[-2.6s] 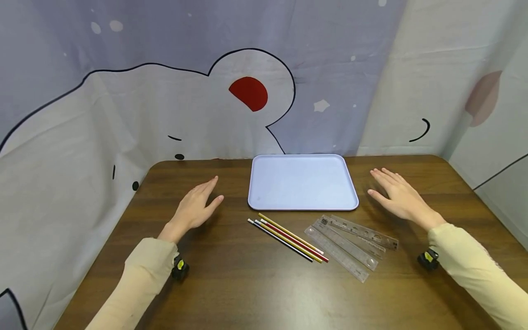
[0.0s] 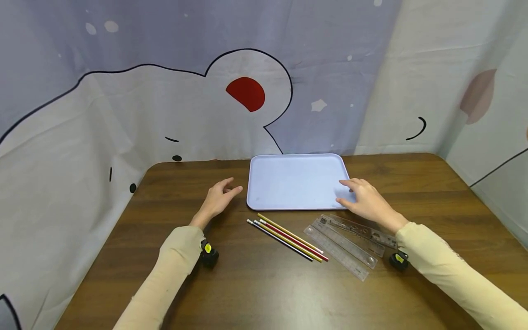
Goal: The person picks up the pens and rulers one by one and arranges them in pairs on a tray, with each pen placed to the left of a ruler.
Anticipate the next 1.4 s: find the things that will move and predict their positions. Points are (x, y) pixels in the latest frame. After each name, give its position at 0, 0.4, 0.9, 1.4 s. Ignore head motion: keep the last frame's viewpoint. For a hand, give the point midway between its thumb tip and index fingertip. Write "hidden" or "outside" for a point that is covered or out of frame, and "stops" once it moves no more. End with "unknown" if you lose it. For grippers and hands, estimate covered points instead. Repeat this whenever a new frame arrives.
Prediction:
right hand: (335, 190) (331, 191) (326, 193) (319, 196)

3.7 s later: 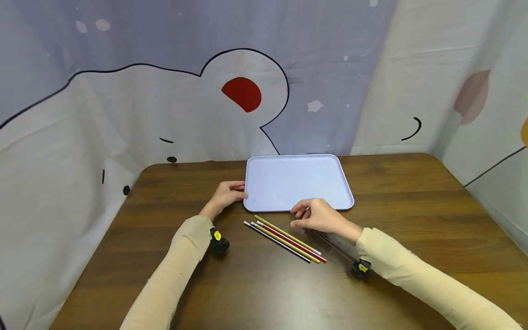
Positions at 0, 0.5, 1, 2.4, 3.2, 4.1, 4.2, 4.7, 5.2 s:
right hand: (288, 219) (284, 224) (281, 228) stops

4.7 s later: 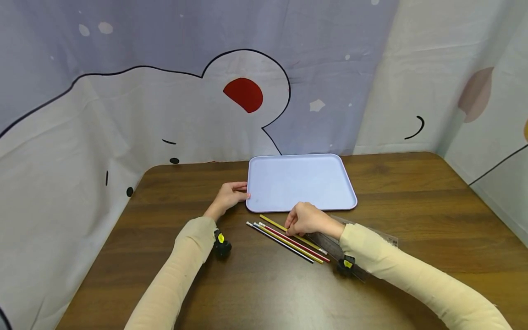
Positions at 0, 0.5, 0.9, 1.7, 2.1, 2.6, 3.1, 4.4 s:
yellow striped pencil: (293, 235) (294, 235) (295, 235) (292, 231) (290, 227) (287, 224) (282, 218) (274, 206)
right hand: (284, 231) (285, 231) (285, 231) (283, 226) (281, 222) (278, 218) (273, 213) (267, 201)

